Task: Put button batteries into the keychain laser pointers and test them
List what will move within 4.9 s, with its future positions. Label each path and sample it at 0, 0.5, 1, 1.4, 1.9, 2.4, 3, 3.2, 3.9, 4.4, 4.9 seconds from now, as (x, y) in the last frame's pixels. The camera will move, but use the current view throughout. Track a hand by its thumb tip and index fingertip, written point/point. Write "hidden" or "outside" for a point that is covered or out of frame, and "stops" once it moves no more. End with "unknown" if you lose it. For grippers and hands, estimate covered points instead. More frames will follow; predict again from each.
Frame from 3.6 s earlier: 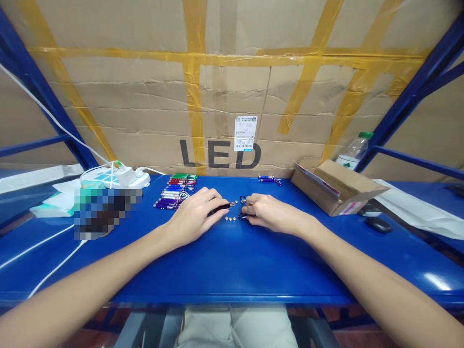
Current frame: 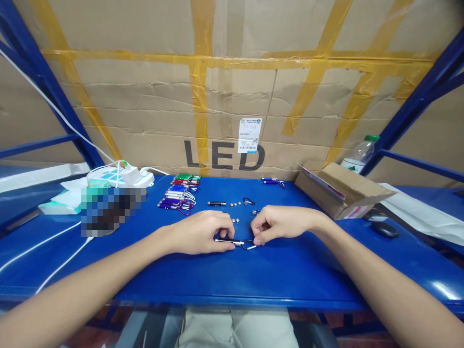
left hand: (234, 247)/(231, 242) (223, 213)/(224, 209) (220, 209)/(219, 207) (225, 204)/(223, 201) stops
right hand: (255, 246)/(267, 246) (242, 219)/(243, 221) (239, 222)/(230, 219) (238, 220)/(228, 216) (243, 220)/(239, 218) (244, 221)/(243, 221) (235, 222)/(228, 223) (237, 221)/(230, 223) (243, 218)/(241, 222) (247, 219)/(245, 222) (237, 225)/(233, 228)

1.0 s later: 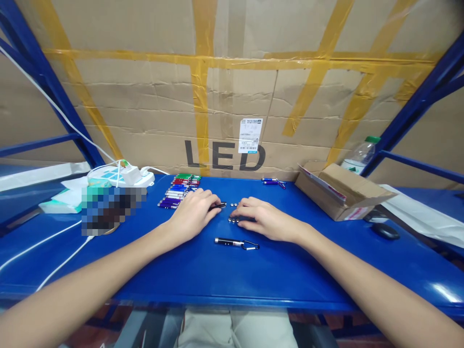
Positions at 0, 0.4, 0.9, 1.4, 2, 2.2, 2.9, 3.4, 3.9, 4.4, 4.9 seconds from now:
black laser pointer body: (218, 205) (220, 202) (220, 201) (220, 200) (220, 201) (220, 202) (220, 202) (221, 202) (220, 202) (221, 203) (226, 210)
left hand: (220, 209)/(219, 207) (225, 204)/(223, 201) (225, 203)/(223, 201) (224, 204)/(222, 200) (224, 204)/(223, 201) (224, 205)/(222, 201) (224, 205)/(223, 202) (224, 205)/(223, 202) (224, 205)/(223, 202) (224, 205)/(223, 202) (231, 213)/(229, 209)
right hand: (239, 222)/(230, 219) (238, 220)/(228, 216) (243, 220)/(239, 218) (244, 221)/(243, 222) (235, 222)/(228, 223) (237, 221)/(230, 223) (243, 218)/(241, 222) (247, 219)/(245, 222) (237, 225)/(233, 228) (243, 219)/(238, 223) (247, 222)/(237, 217)

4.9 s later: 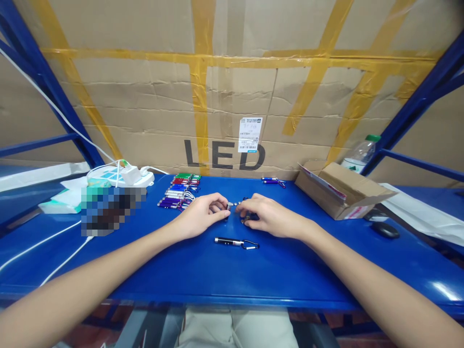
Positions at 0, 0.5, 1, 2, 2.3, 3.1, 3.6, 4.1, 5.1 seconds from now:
left hand: (231, 213)/(229, 209) (233, 216)/(231, 212) (235, 222)/(234, 219) (236, 222)/(236, 220) (236, 221)/(236, 219) (233, 215)/(234, 211) stops
right hand: (247, 222)/(237, 217) (245, 220)/(233, 208) (240, 215)/(229, 193) (239, 216)/(229, 194) (239, 216)/(229, 194) (251, 222)/(233, 203) (247, 222)/(229, 205) (242, 208)/(232, 185) (239, 211)/(229, 193)

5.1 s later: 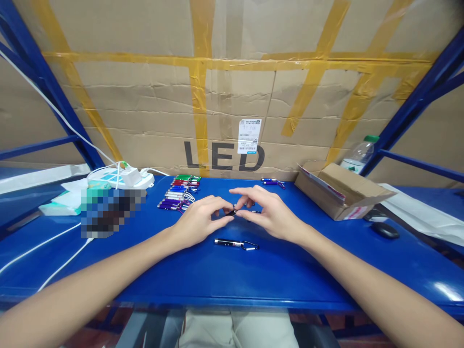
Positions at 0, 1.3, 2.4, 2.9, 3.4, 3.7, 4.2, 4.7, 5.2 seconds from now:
left hand: (232, 217)/(233, 212) (231, 215)/(234, 211) (233, 216)/(235, 214) (232, 214)/(233, 212) (234, 216)/(234, 211) (231, 212)/(234, 208) (229, 209)/(234, 202) (229, 210)/(228, 203) (231, 211)/(230, 205)
right hand: (239, 212)/(228, 194) (252, 218)/(237, 208) (240, 212)/(229, 196) (241, 212)/(228, 199) (240, 208)/(230, 196) (244, 201)/(234, 191) (255, 205)/(245, 201) (255, 209)/(248, 205) (256, 208)/(248, 208)

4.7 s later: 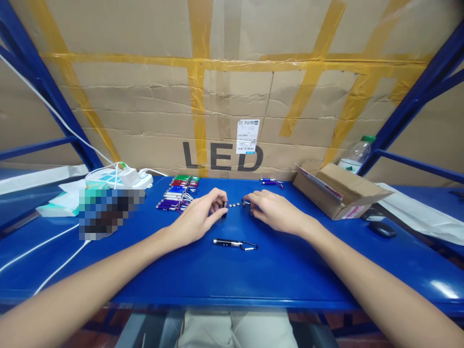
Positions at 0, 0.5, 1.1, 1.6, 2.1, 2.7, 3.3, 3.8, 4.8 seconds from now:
end cap with black carabiner: (246, 203) (246, 204) (250, 208) (243, 205) (240, 207) (238, 206) stops
left hand: (227, 210)/(227, 203) (229, 211)/(228, 205) (229, 216)/(231, 208) (230, 219)/(232, 210) (230, 216)/(229, 214) (229, 211)/(230, 209) (228, 211)/(230, 208) (228, 211)/(230, 208) (228, 214)/(226, 214)
right hand: (254, 209)/(247, 205) (254, 208)/(246, 208) (247, 200)/(236, 191) (240, 205)/(230, 193) (238, 206)/(229, 192) (240, 203)/(231, 186) (240, 204)/(231, 185) (238, 206)/(229, 192) (236, 208)/(228, 197)

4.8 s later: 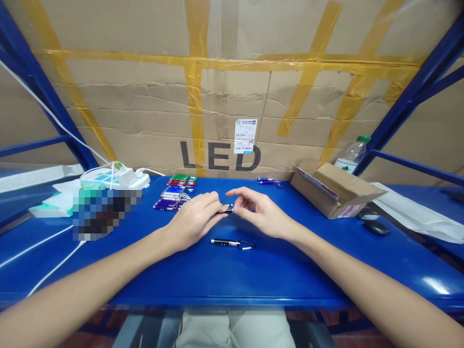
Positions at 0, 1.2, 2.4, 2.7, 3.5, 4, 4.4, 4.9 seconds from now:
left hand: (225, 213)/(223, 214) (224, 208)/(226, 204) (225, 213)/(228, 208) (222, 213)/(231, 213) (223, 211)/(226, 205) (226, 211)/(227, 206) (226, 214)/(227, 211) (224, 214)/(230, 215)
right hand: (233, 208)/(226, 197) (230, 203)/(232, 204) (231, 210)/(233, 203) (232, 212)/(234, 206) (228, 202)/(236, 207) (229, 200)/(237, 208) (227, 202)/(240, 213) (226, 206)/(238, 213)

